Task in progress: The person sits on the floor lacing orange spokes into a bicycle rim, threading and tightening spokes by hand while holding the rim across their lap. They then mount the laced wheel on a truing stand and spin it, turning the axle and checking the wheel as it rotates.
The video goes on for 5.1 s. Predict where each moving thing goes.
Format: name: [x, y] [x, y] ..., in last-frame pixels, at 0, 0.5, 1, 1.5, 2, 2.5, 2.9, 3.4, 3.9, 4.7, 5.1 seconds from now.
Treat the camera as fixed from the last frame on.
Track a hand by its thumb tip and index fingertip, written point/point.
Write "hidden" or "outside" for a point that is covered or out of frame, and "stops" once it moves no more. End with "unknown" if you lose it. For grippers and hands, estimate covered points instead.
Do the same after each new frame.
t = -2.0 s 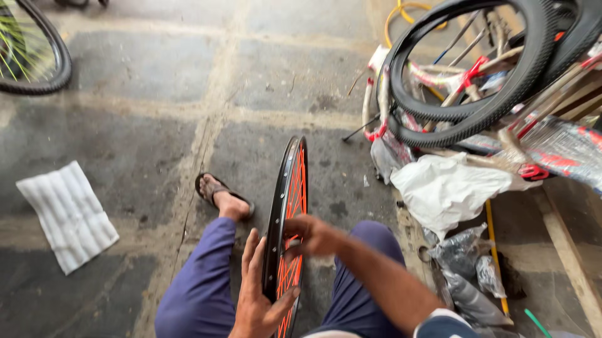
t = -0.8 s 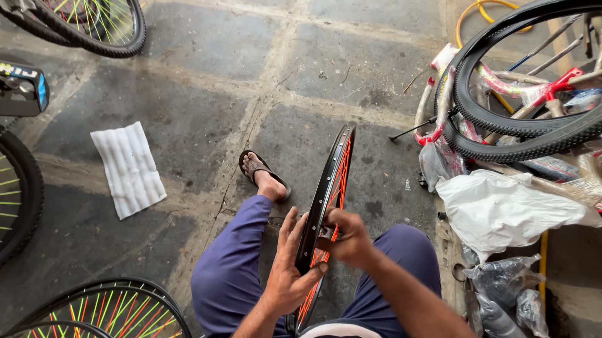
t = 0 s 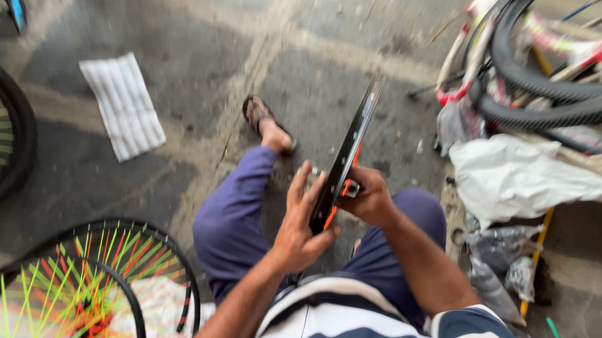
black bicycle wheel with orange spokes: [342, 169] [348, 165] [344, 162] [348, 162] [345, 162] [348, 164] [346, 165] [342, 168] [331, 182] [340, 178] [336, 186]
small metal spoke wrench: [351, 188] hidden hidden hidden [350, 197] [351, 198] [351, 199] [354, 185] [357, 173] [349, 199] [345, 213]
right hand: [333, 200]/[333, 178] [324, 197]/[329, 180] [324, 191]/[347, 187] [358, 205]/[344, 182] [328, 202]/[327, 182] [336, 208]/[328, 185] [325, 196]/[350, 189] [347, 197]/[330, 184] [363, 183]/[360, 171] [339, 215]/[325, 188] [324, 211]/[335, 205]

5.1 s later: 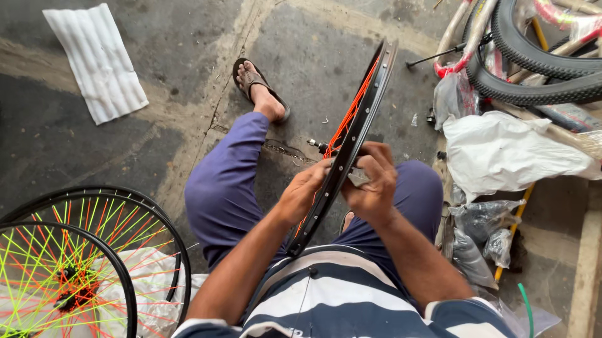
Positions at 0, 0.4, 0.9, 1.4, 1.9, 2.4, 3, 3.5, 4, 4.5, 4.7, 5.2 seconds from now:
black bicycle wheel with orange spokes: [348, 146] [345, 148] [340, 146] [348, 149] [344, 151] [340, 141] [337, 143] [332, 146] [343, 140] [341, 137] [345, 136] [353, 120]
small metal spoke wrench: [357, 174] [358, 178] [352, 174] [354, 174] [361, 177] [353, 174] hidden hidden hidden hidden hidden [344, 150]
left hand: [321, 169]/[340, 156] [332, 162]/[351, 167] [321, 167]/[341, 160] [327, 169]/[343, 158] [320, 161]/[344, 166] [350, 198]/[329, 137] [327, 217]/[317, 190] [324, 221]/[312, 200] [328, 222]/[318, 199] [338, 198]/[319, 159] [336, 197]/[321, 160] [337, 191]/[326, 156]
right hand: [335, 171]/[348, 165] [342, 185]/[334, 152] [330, 178]/[331, 154] [329, 168]/[349, 167] [337, 184]/[342, 162] [340, 169]/[340, 153] [348, 149]/[345, 140] [346, 145]/[334, 138] [333, 149]/[340, 139] [351, 155]/[345, 139] [353, 155]/[333, 134] [328, 148]/[324, 135]

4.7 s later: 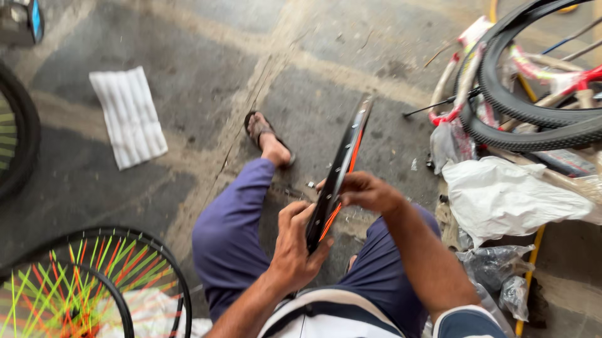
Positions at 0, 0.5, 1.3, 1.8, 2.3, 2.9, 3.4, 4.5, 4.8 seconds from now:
black bicycle wheel with orange spokes: [337, 183] [343, 170] [340, 179] [340, 180] [344, 181] [336, 183] [336, 183] [333, 187] [347, 193]
small metal spoke wrench: hidden [337, 196] [348, 204] [350, 202] hidden hidden hidden [356, 186] [344, 187]
left hand: [329, 241]/[313, 206] [330, 236]/[318, 202] [334, 244]/[316, 211] [334, 242]/[319, 212] [327, 252]/[326, 207] [331, 237]/[312, 180] [338, 241]/[310, 183] [324, 227]/[313, 176] [319, 271]/[314, 233]
right hand: [346, 201]/[328, 181] [322, 194]/[318, 183] [320, 200]/[340, 192] [331, 213]/[335, 191] [346, 186]/[359, 168] [343, 193]/[330, 189] [340, 216]/[317, 188] [365, 194]/[364, 187] [357, 198]/[354, 191]

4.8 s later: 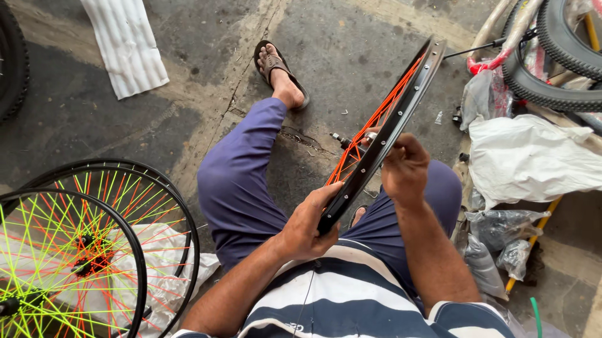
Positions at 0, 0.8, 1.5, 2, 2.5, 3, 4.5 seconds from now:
black bicycle wheel with orange spokes: [376, 143] [384, 177] [393, 174] [388, 148] [381, 146] [371, 153] [376, 138]
small metal spoke wrench: [373, 136] [391, 173] [410, 211] [403, 172] [396, 161] hidden hidden
left hand: [334, 223]/[334, 185] [338, 240]/[336, 199] [327, 166]/[339, 154] [366, 141]/[377, 158] [338, 136]/[377, 159] [357, 155]/[377, 156] [391, 156]/[381, 93]
right hand: [386, 149]/[384, 142] [389, 171]/[377, 149] [387, 204]/[407, 202] [389, 181]/[399, 158] [376, 175]/[381, 149] [369, 170]/[384, 160] [387, 156]/[390, 146]

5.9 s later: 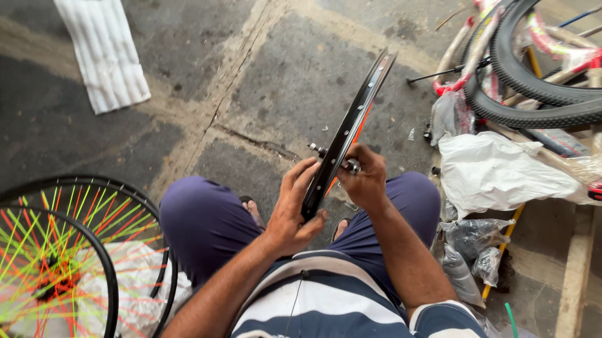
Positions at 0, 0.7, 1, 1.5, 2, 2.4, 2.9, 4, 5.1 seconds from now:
black bicycle wheel with orange spokes: [342, 148] [349, 150] [344, 150] [341, 140] [340, 143] [352, 144] [355, 138] [360, 142] [360, 145]
small metal spoke wrench: [351, 166] [350, 167] [349, 167] [345, 147] [352, 149] [358, 151] hidden [355, 151] [355, 153]
left hand: [318, 214]/[317, 164] [324, 219]/[321, 167] [321, 215]/[316, 166] [324, 188]/[325, 135] [323, 191]/[325, 138] [336, 193]/[334, 143] [341, 184]/[329, 139] [349, 190]/[336, 142] [343, 193]/[328, 144]
right hand: [331, 162]/[340, 157] [342, 177]/[338, 144] [336, 176]/[340, 141] [351, 146]/[346, 133] [345, 141]/[339, 120] [349, 136]/[361, 145] [348, 152]/[336, 131] [338, 155]/[345, 141] [341, 153]/[349, 143]

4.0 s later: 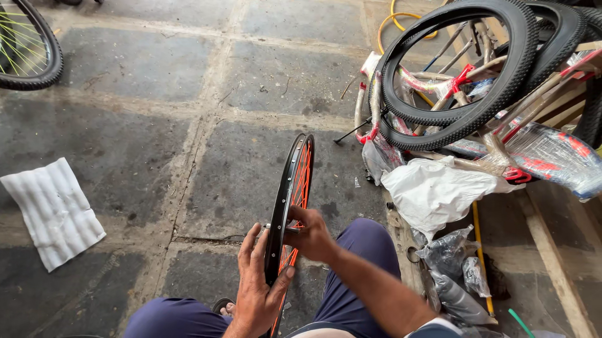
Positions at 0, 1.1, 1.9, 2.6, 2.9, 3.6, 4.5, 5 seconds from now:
small metal spoke wrench: [293, 228] [290, 231] [298, 233] [291, 237] [295, 236] [306, 236] [304, 234] hidden
left hand: [293, 268]/[266, 231] [289, 272]/[261, 233] [297, 276]/[262, 233] [288, 275]/[253, 235] [291, 278]/[257, 236] [301, 282]/[267, 238] stops
right hand: [279, 237]/[280, 223] [277, 236]/[282, 225] [292, 243]/[281, 214] [292, 220]/[278, 217] [288, 226]/[271, 221] [284, 230]/[306, 227] [278, 238]/[294, 225] [300, 231]/[284, 222]

